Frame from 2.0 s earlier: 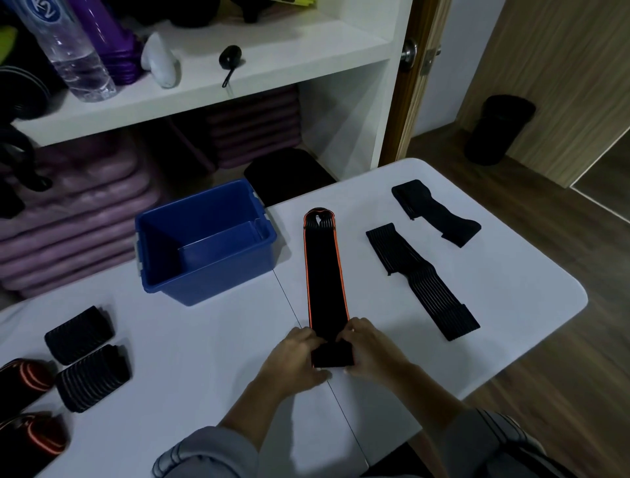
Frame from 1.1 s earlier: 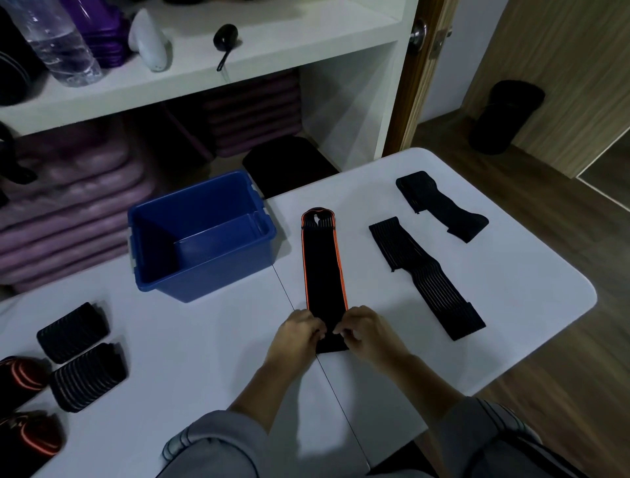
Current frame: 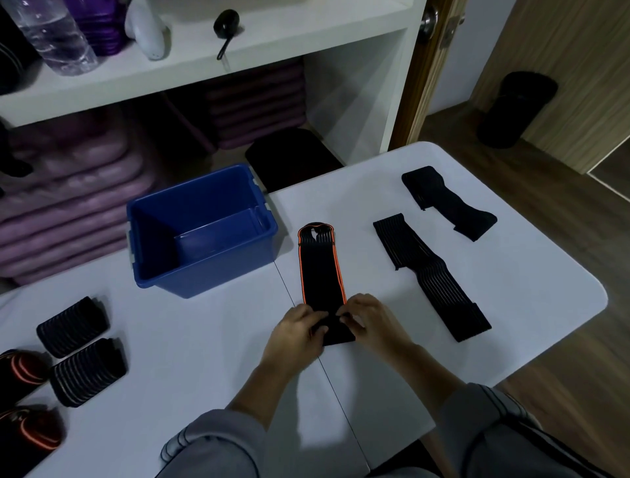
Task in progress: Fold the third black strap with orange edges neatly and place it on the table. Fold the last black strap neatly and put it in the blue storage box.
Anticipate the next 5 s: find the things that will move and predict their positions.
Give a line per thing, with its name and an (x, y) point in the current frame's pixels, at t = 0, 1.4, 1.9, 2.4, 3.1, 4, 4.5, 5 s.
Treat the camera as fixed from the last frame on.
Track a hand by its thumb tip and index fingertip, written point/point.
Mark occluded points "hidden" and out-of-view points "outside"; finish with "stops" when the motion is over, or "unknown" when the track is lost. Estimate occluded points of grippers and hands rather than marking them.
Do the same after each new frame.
black strap with orange edges: (323, 284) (321, 298) (320, 301) (229, 369) outside outside outside hidden
left hand: (325, 328)/(324, 313) (313, 304)/(301, 308) (309, 305)/(304, 295) (218, 373)/(217, 367) outside outside (255, 398)/(254, 376) (459, 336)/(450, 314)
right hand: (342, 319)/(339, 312) (333, 298)/(340, 283) (331, 307)/(337, 283) (242, 364)/(241, 333) outside/(55, 474) outside/(77, 450) (299, 368)/(296, 346) (479, 307)/(472, 295)

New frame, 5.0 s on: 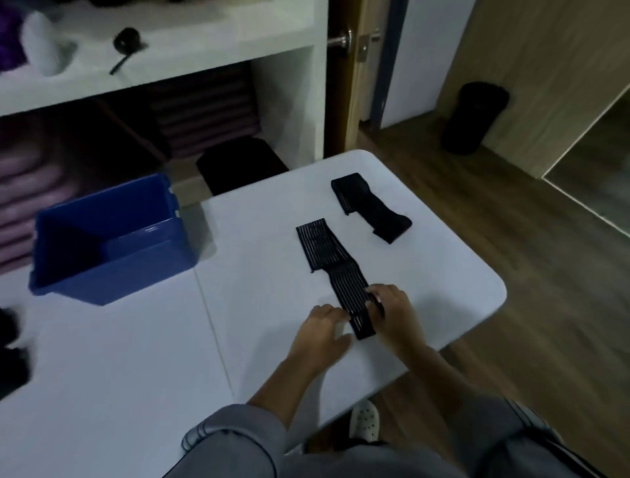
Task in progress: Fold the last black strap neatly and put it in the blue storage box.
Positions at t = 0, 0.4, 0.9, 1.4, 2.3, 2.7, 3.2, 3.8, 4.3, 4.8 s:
black strap with white stripes: (339, 275) (338, 273) (328, 251) (329, 252) (318, 189) (316, 163) (303, 153) (299, 150) (250, 121) (258, 219)
black strap with white stripes: (370, 208) (370, 208) (367, 203) (361, 206) (356, 170) (343, 158) (308, 152) (302, 148) (252, 119) (256, 219)
left hand: (350, 334)/(347, 314) (376, 332)/(369, 304) (340, 257)/(341, 259) (339, 254)/(342, 253) (321, 165)/(325, 162) (311, 56)/(311, 24) (282, 12)/outside outside/(266, 8) outside/(194, 11) (252, 241)/(253, 237)
right hand: (372, 306)/(370, 295) (401, 288)/(396, 277) (378, 233)/(377, 220) (382, 234)/(377, 219) (371, 135)/(370, 130) (352, 21)/(337, 23) (312, 21)/outside outside outside (284, 230)/(276, 223)

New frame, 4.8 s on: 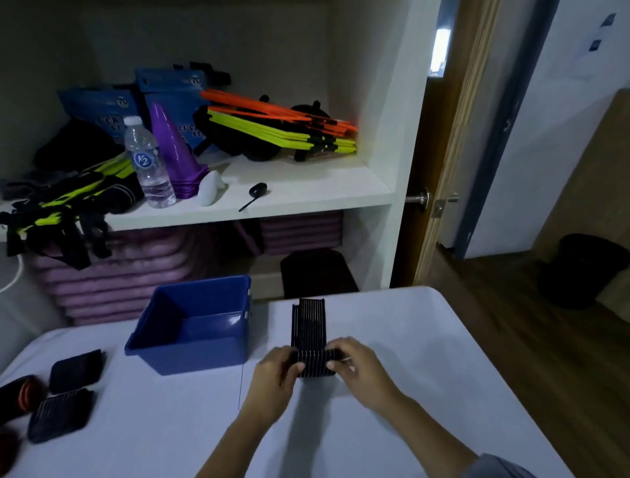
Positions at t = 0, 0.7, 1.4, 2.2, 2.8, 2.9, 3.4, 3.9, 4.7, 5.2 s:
black strap with white stripes: (311, 338) (299, 439) (304, 432) (305, 399) (305, 395) (305, 402) (305, 424) (302, 424) (298, 424) (299, 444)
black strap with white stripes: (309, 338) (296, 439) (303, 432) (305, 399) (305, 395) (305, 402) (305, 424) (302, 424) (298, 424) (299, 444)
left hand: (297, 364)/(299, 360) outside (292, 420)/(290, 393) (297, 359)/(291, 345) (292, 349)/(286, 333) (284, 361)/(280, 349) (278, 419)/(281, 400) outside/(290, 455) outside outside
right hand: (328, 362)/(323, 353) outside (315, 411)/(317, 388) (316, 359)/(319, 342) (316, 344)/(324, 329) (320, 359)/(326, 343) (325, 417)/(325, 393) outside/(311, 464) outside outside

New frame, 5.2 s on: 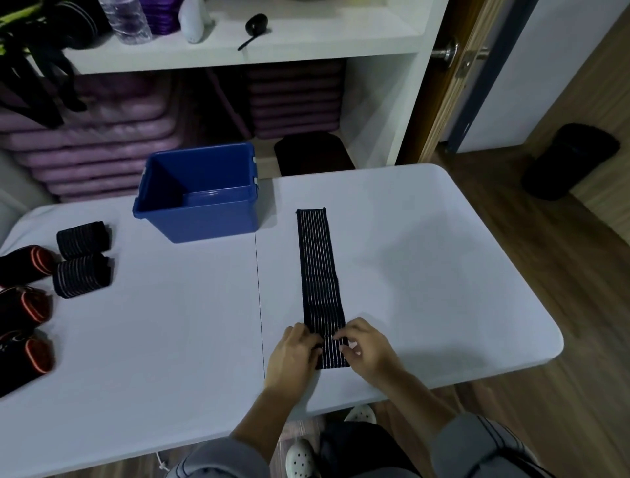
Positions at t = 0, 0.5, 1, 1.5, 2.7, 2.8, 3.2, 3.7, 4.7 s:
left hand: (319, 348)/(320, 337) (318, 339)/(314, 336) (315, 360)/(312, 327) (317, 353)/(316, 337) (325, 364)/(315, 331) (322, 371)/(315, 332) (312, 365)/(316, 335) (310, 318)/(301, 308) (302, 292)/(296, 295)
right hand: (339, 347)/(332, 337) (338, 337)/(336, 327) (334, 355)/(328, 323) (335, 339)/(332, 337) (332, 364)/(327, 324) (332, 366)/(326, 322) (334, 364)/(328, 323) (335, 317)/(330, 301) (328, 293)/(325, 285)

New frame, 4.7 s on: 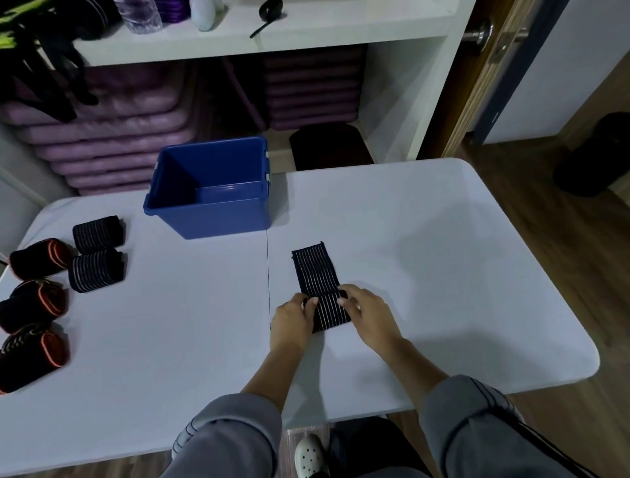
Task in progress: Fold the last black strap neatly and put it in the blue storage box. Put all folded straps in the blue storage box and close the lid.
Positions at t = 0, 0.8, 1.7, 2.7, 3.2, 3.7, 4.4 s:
black strap with white stripes: (320, 287) (312, 291) (315, 298) (289, 283) (207, 180) (187, 183) (189, 239)
black strap with white stripes: (320, 287) (312, 291) (315, 298) (289, 283) (207, 180) (187, 183) (189, 239)
left hand: (313, 296)/(307, 298) (303, 295)/(296, 297) (305, 309)/(302, 282) (276, 284)/(272, 266) (171, 210)/(172, 196) (159, 194)/(155, 170) (147, 222)/(141, 194)
right hand: (340, 298)/(338, 289) (326, 293)/(329, 284) (326, 309)/(316, 270) (297, 285)/(300, 270) (226, 178)/(232, 173) (198, 182)/(204, 172) (198, 241)/(209, 232)

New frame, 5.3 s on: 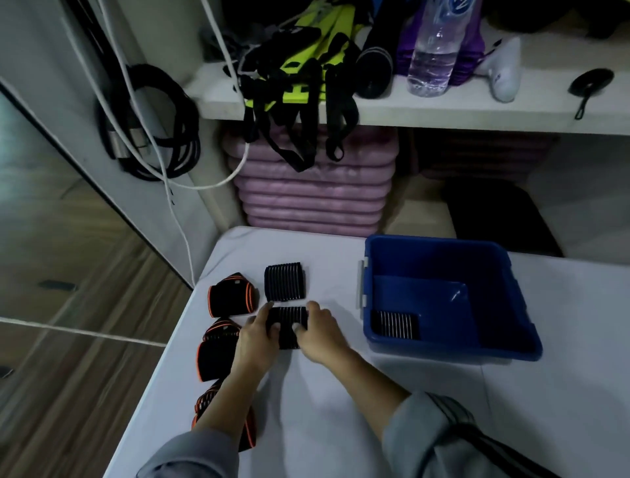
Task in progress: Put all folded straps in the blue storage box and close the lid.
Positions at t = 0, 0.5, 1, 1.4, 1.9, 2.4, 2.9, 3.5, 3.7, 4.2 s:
folded black striped strap: (287, 326) (292, 332) (289, 319) (381, 257) (402, 288) (394, 289) (390, 280) stops
folded black striped strap: (285, 282) (285, 282) (285, 282) (285, 282) (285, 282) (285, 282) (287, 280) (289, 285) (293, 289) (321, 251)
left hand: (275, 325)/(270, 301) (276, 337)/(277, 313) (276, 324)/(275, 293) (337, 280)/(329, 251) (379, 278)/(373, 247) (379, 276)/(373, 247) (274, 281)/(270, 268) (276, 284)/(273, 263) (275, 287)/(277, 265) (302, 259)/(288, 233)
right hand: (297, 321)/(306, 305) (293, 331)/(307, 301) (283, 315)/(291, 286) (387, 250)/(391, 232) (409, 282)/(409, 268) (395, 282)/(398, 269) (321, 251)/(320, 235) (290, 279)/(298, 255) (289, 286)/(297, 265) (321, 243)/(324, 223)

